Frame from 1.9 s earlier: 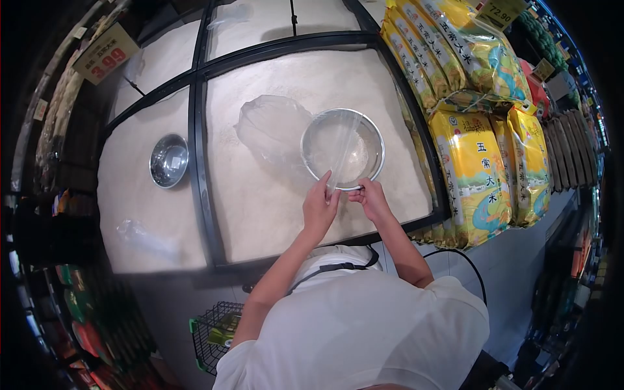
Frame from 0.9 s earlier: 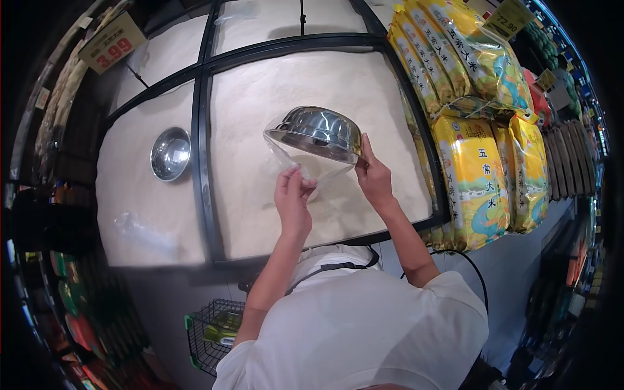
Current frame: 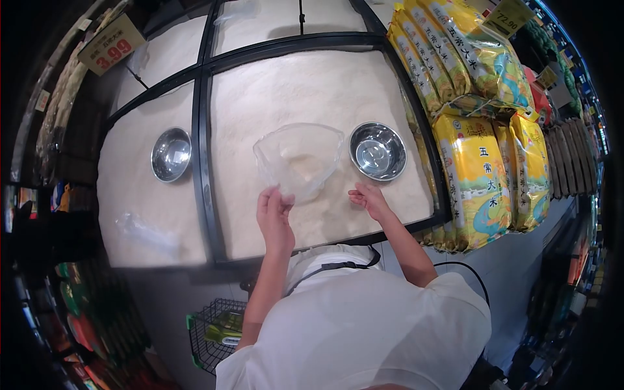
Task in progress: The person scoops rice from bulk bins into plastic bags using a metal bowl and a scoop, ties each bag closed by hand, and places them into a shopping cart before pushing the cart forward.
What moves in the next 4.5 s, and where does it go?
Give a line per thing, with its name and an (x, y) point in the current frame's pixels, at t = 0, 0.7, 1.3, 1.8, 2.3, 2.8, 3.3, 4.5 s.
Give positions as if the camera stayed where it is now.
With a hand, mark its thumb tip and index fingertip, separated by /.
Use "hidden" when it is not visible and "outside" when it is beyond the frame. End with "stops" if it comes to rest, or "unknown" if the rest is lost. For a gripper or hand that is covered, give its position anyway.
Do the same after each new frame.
clear plastic bag: (298, 163) (297, 162) (281, 180) (308, 168) (327, 190) (321, 199) (326, 191) (319, 210)
left hand: (275, 192)/(277, 186) (324, 208)/(330, 213) (338, 200)/(333, 174) (330, 198)/(337, 197) (320, 187)/(323, 197) (302, 185)/(313, 183) (320, 199)/(310, 183) (322, 208)/(316, 202)
right hand: (357, 184)/(359, 183) (292, 164)/(289, 146) (293, 192)/(288, 173) (304, 167)/(313, 147) (331, 156)/(325, 163) (309, 204)/(311, 186) (317, 195)/(319, 180) (316, 191)/(306, 189)

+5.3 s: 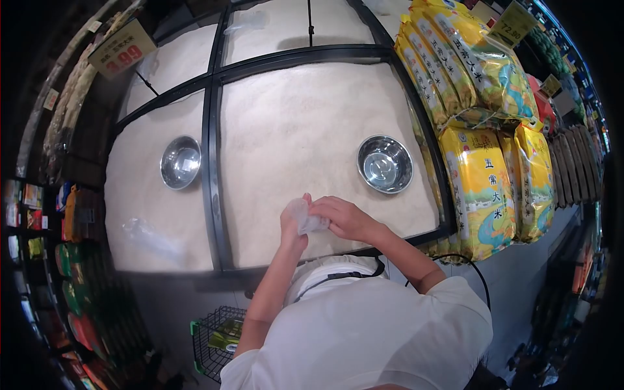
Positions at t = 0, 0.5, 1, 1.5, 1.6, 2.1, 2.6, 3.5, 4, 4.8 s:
clear plastic bag: (312, 222) (319, 216) (332, 218) (332, 213) (333, 214) (319, 220) (316, 224) (238, 351) (272, 377) (289, 351)
left hand: (304, 198)/(306, 199) (321, 213)/(321, 203) (322, 213)/(333, 203) (327, 214)/(323, 203) (329, 213)/(325, 206) (312, 209)/(311, 204) (307, 220)/(307, 207) (237, 360)/(226, 363) (268, 386)/(267, 389) (292, 362)/(292, 361)
right hand: (327, 219)/(314, 216) (325, 214)/(319, 198) (331, 217)/(327, 197) (334, 211)/(332, 199) (335, 213)/(333, 202) (327, 226)/(321, 207) (321, 221)/(317, 212) (252, 316)/(243, 314) (262, 283)/(254, 280) (266, 281)/(257, 277)

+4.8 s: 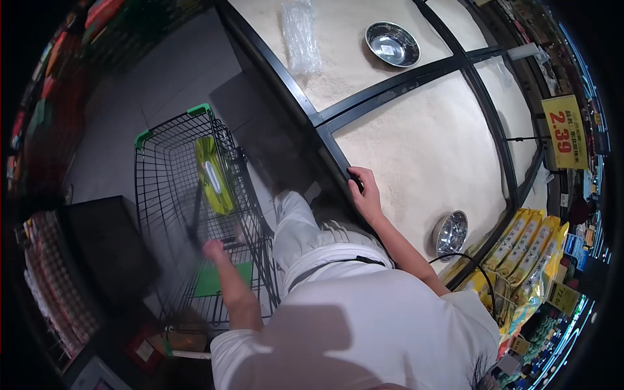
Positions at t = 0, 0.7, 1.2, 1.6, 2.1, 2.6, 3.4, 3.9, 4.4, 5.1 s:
clear plastic bag: (301, 37) (301, 37) (317, 26) (315, 28) (322, 44) (322, 48) (332, 41) (317, 38) (326, 39) (314, 27)
left hand: (212, 239)/(214, 238) (316, 71)/(300, 37) (320, 30)/(321, 27) (317, 33)/(319, 27) (314, 22)/(318, 30) (293, 7)/(299, 13) (303, 16)/(319, 9) (302, 9)/(311, 8) (310, 20)/(330, 16) (302, 2)/outside
right hand: (352, 182)/(352, 170) (375, 136)/(373, 130) (326, 52)/(361, 40) (325, 40)/(343, 33) (368, 44)/(363, 44) (334, 44)/(331, 49) (365, 15)/(357, 15) (339, 13)/(348, 13) (343, 22)/(362, 23) (389, 52)/(377, 59)

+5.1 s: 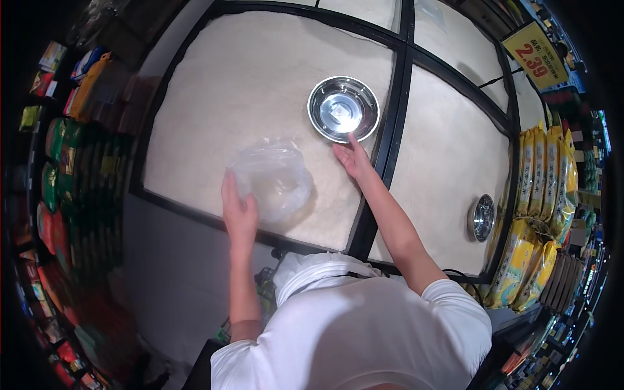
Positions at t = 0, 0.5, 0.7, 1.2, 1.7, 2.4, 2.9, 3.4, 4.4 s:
steel bowl with sticker: (343, 109) (351, 108) (344, 128) (332, 140) (354, 117) (287, 136) (262, 143) (334, 110) (336, 118)
clear plastic bag: (272, 182) (275, 186) (268, 171) (274, 169) (282, 161) (283, 166) (279, 174) (273, 163) (275, 160)
left hand: (247, 195)/(232, 173) (244, 192)/(243, 172) (241, 190)/(233, 160) (253, 184)/(239, 156) (265, 172)/(247, 145) (277, 161)/(253, 142) (263, 171)/(238, 156) (261, 178)/(236, 162) (259, 181)/(237, 161)
right hand: (350, 133)/(340, 140) (377, 131)/(382, 122) (367, 145)/(377, 129) (351, 159)/(345, 161) (377, 149)/(366, 150) (323, 159)/(331, 127) (311, 163)/(311, 128) (354, 136)/(361, 124) (349, 140)/(345, 142)

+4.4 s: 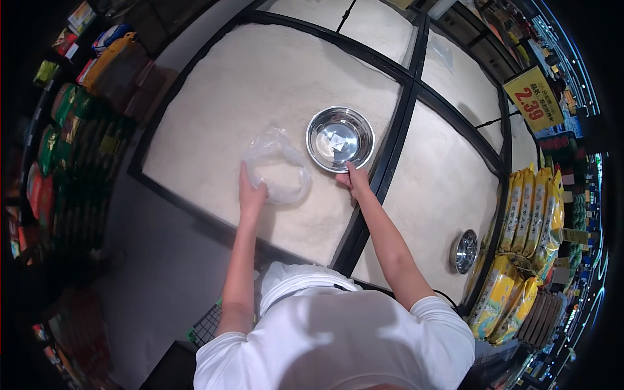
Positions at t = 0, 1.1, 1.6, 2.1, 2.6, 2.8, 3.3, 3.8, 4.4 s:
clear plastic bag: (277, 168) (278, 158) (319, 198) (369, 223) (377, 223) (330, 232) (344, 211) (333, 233) (337, 223)
left hand: (259, 185)/(241, 163) (225, 143)/(219, 124) (331, 207)/(325, 195) (391, 266)/(402, 261) (353, 238)/(347, 196) (312, 250)/(316, 230) (323, 210)/(325, 227) (322, 196)/(330, 197) (340, 243)/(335, 212)
right hand: (348, 161)/(344, 163) (336, 149)/(330, 154) (335, 182)/(331, 176) (332, 232)/(338, 188) (367, 225)/(353, 210) (319, 270)/(307, 249) (360, 175)/(348, 190) (326, 232)/(333, 216) (331, 228)/(337, 218)

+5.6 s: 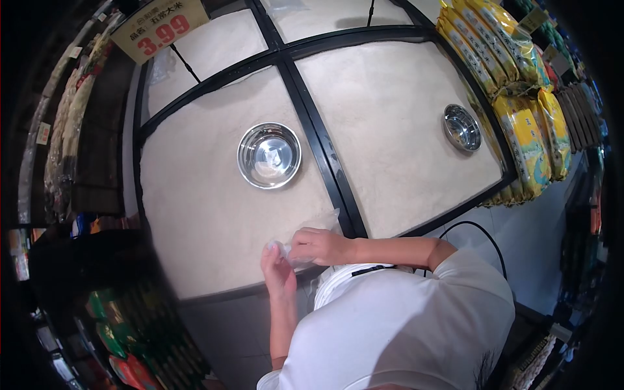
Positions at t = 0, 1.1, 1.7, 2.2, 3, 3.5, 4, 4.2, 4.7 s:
clear plastic bag: (291, 250) (319, 242) (358, 239) (436, 211) (469, 244) (471, 284) (436, 360) (415, 355) (397, 337)
left hand: (274, 246)/(275, 246) (315, 252)/(313, 241) (349, 251)/(352, 236) (435, 221)/(427, 204) (466, 247)/(465, 236) (464, 302)/(462, 300) (434, 376)/(430, 374) (416, 365)/(414, 362) (399, 344)/(397, 345)
right hand: (302, 257)/(294, 257) (318, 245)/(316, 234) (353, 239)/(356, 230) (440, 210)/(446, 201) (472, 243)/(475, 239) (474, 214)/(468, 208) stops

